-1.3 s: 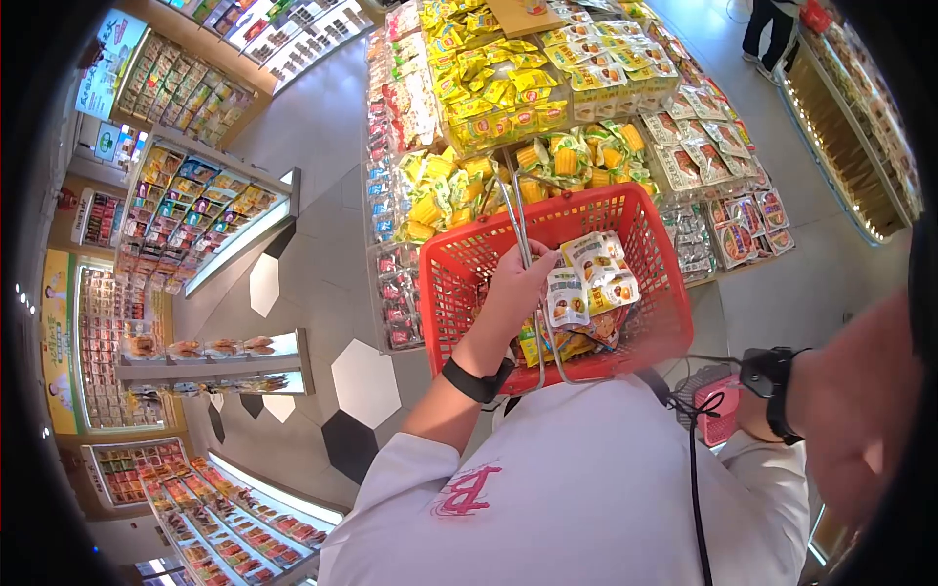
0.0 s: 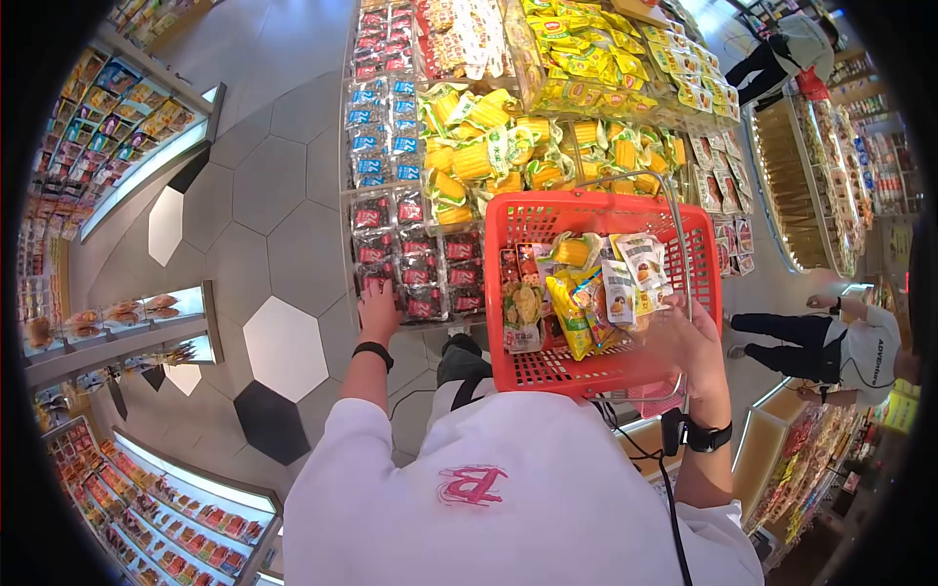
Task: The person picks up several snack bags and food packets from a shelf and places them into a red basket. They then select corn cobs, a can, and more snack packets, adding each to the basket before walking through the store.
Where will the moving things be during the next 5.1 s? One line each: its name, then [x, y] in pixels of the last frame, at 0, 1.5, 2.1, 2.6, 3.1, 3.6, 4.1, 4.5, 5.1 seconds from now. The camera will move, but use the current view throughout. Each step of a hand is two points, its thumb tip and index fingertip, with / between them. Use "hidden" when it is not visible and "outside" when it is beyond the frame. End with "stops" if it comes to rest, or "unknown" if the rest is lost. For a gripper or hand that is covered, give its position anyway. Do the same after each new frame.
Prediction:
red shopping basket: [602, 293] [623, 298] [644, 301] [653, 302] [667, 307] [667, 304] [659, 301] stops
dark red snack packets in clear wrap: [377, 281] [410, 299] [398, 292] [428, 235] [562, 296] [575, 277] stops
left hand: [398, 311]/[388, 285] [412, 307]/[411, 294] [408, 302]/[406, 298] [429, 265]/[417, 263] [558, 282]/[543, 274] [528, 291]/[522, 280] [467, 206]/[456, 188] [477, 200]/[450, 181] [476, 201]/[448, 172]
right hand: [677, 312]/[669, 299] [675, 318]/[672, 308] [680, 319]/[677, 314] [681, 321]/[678, 315] [682, 327]/[681, 320] [681, 322]/[680, 317] [682, 312]/[676, 320] stops

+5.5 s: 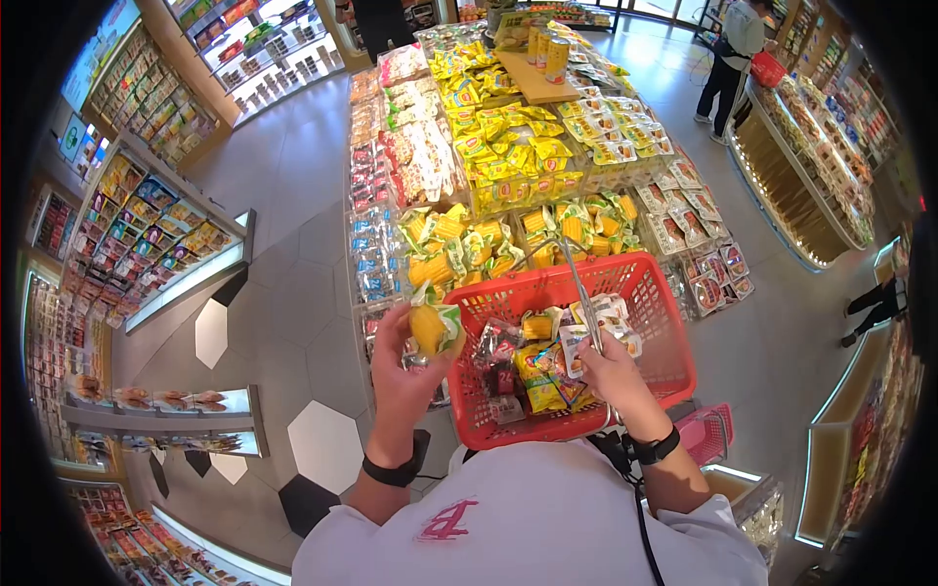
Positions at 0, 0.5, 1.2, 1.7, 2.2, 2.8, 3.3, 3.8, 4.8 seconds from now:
vacuum-packed corn cob: [431, 330] [460, 365] [488, 375] [504, 384] [508, 384] [511, 390] [512, 389] [508, 374] [491, 369]
left hand: [445, 353]/[412, 305] [421, 371]/[458, 341] [520, 395]/[487, 346] [538, 400]/[515, 356] [545, 405]/[518, 360] [549, 412]/[526, 361] [548, 407]/[526, 362] [519, 388]/[505, 353] [494, 368]/[481, 358]

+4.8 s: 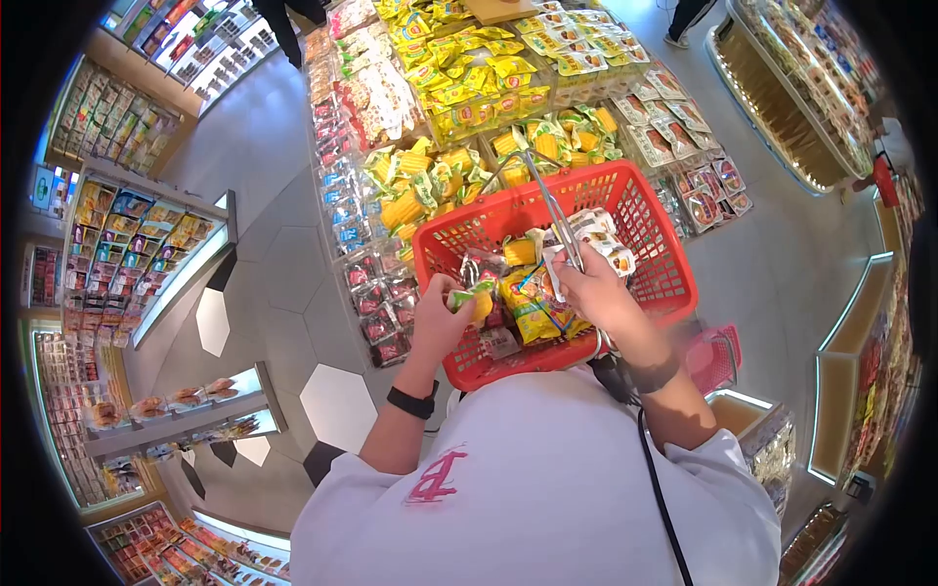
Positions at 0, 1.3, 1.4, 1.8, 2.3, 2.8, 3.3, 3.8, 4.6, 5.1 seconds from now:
red shopping basket: [554, 272] [543, 274] [545, 273] [547, 273] [569, 250] [578, 230] [568, 219] [562, 225] [524, 282] [539, 283]
vacuum-packed corn cob: [473, 303] [495, 327] stops
yellow chip can: outside outside outside outside outside outside outside outside [703, 230] [599, 255]
left hand: [470, 301]/[456, 292] [482, 315]/[475, 318] [484, 317]/[476, 317] [491, 314]/[485, 314] [615, 320]/[607, 327] [595, 298]/[598, 307] [600, 287]/[590, 297] [602, 283]/[594, 301] [627, 308]/[623, 310] [631, 308]/[625, 313]
right hand: [558, 267]/[558, 268] [556, 268]/[557, 263] [557, 268]/[557, 263] [556, 268]/[558, 267] [556, 263]/[566, 262] [592, 43]/[596, 57] outside outside [723, 186]/[707, 192] [598, 244]/[601, 225]

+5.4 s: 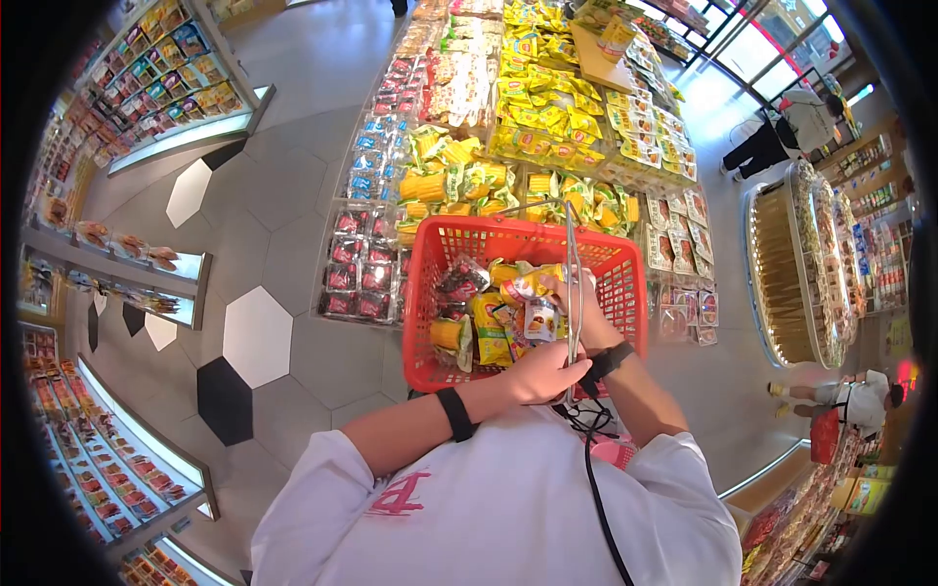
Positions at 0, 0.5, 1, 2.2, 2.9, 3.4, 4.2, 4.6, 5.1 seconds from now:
red shopping basket: [525, 309] [523, 309] [511, 313] [533, 299] [501, 304] [500, 297] [515, 305] [511, 301] [497, 279]
yellow chip can: [539, 283] [520, 275] stops
left hand: [588, 366]/[580, 371] [585, 363]/[576, 361] [435, 340]/[430, 350] [343, 384]/[343, 387] [298, 346]/[299, 350] [268, 347]/[270, 351] [418, 337]/[421, 327] [412, 298]/[424, 323] [360, 182]/[354, 173]
right hand: [547, 280]/[557, 274] [600, 289]/[575, 298] [561, 316]/[559, 318] [556, 302]/[554, 300] [571, 311]/[584, 308] [570, 296]/[583, 295] [557, 297]/[569, 300] [572, 312]/[582, 318] [568, 289]/[575, 298]

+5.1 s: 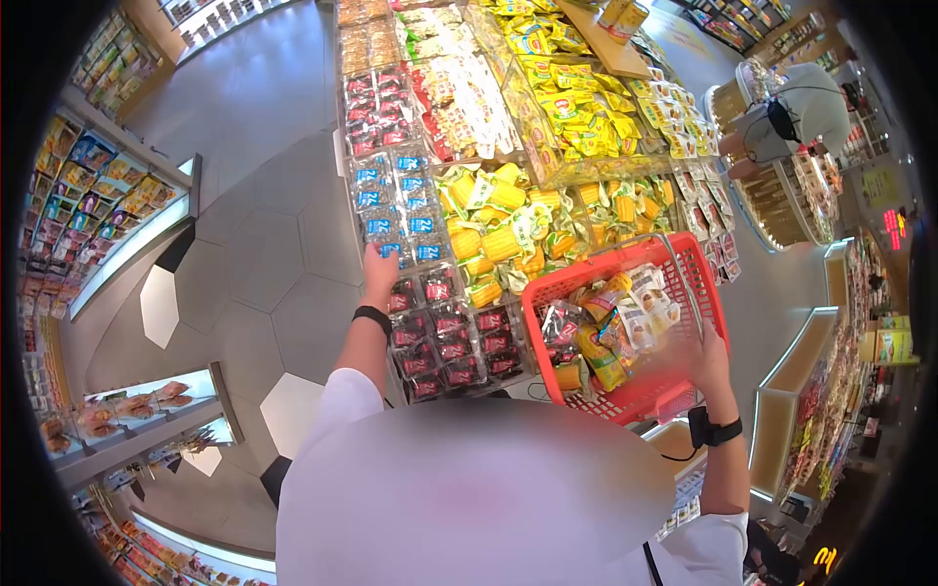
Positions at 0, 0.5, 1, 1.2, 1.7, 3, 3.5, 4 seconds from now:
red shopping basket: [623, 331] [625, 328] [637, 327] [646, 333] [675, 362] [688, 474] [685, 556] [691, 564]
clear snack packet with blue label: [387, 249] [382, 228] [386, 237] [391, 243] [593, 336] [689, 518] stops
left hand: [391, 252]/[377, 243] [400, 260]/[390, 223] [393, 264]/[383, 251] [387, 257]/[373, 248] [589, 344]/[585, 327] [666, 393]/[670, 384] [678, 484]/[682, 478] [716, 500]/[715, 499]
right hand: [695, 329]/[697, 330] [697, 340]/[700, 335] [696, 343]/[702, 335] [697, 343]/[701, 338] [702, 356]/[701, 349] [722, 499]/[706, 503] [720, 565]/[710, 565] [719, 570]/[711, 570]

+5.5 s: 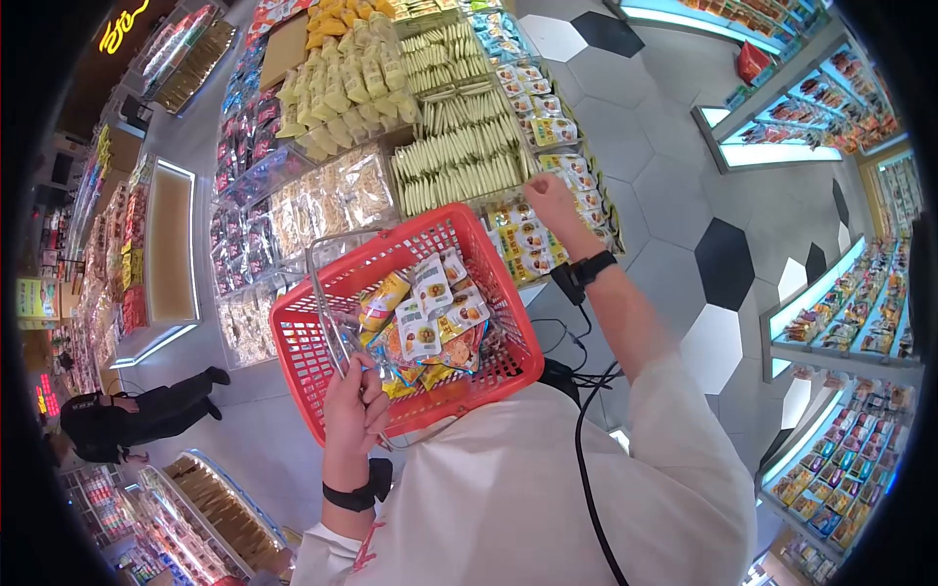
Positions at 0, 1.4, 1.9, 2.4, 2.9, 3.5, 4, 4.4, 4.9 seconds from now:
red shopping basket: [407, 328] [390, 316] [386, 323] [372, 340] [361, 352] [370, 345] [379, 332] [380, 324] [375, 326]
stack of pale green snack sachets: [507, 170] [499, 151] [495, 154] [497, 209] [474, 300] [524, 203] [507, 141] [498, 145] [496, 141]
right hand: [523, 187]/[530, 185] [486, 173]/[504, 141] [484, 155]/[503, 127] [531, 185]/[489, 176] [497, 275]/[461, 273] [543, 187]/[520, 182] [501, 140]/[520, 127] [486, 167]/[497, 153] [478, 168]/[497, 151]

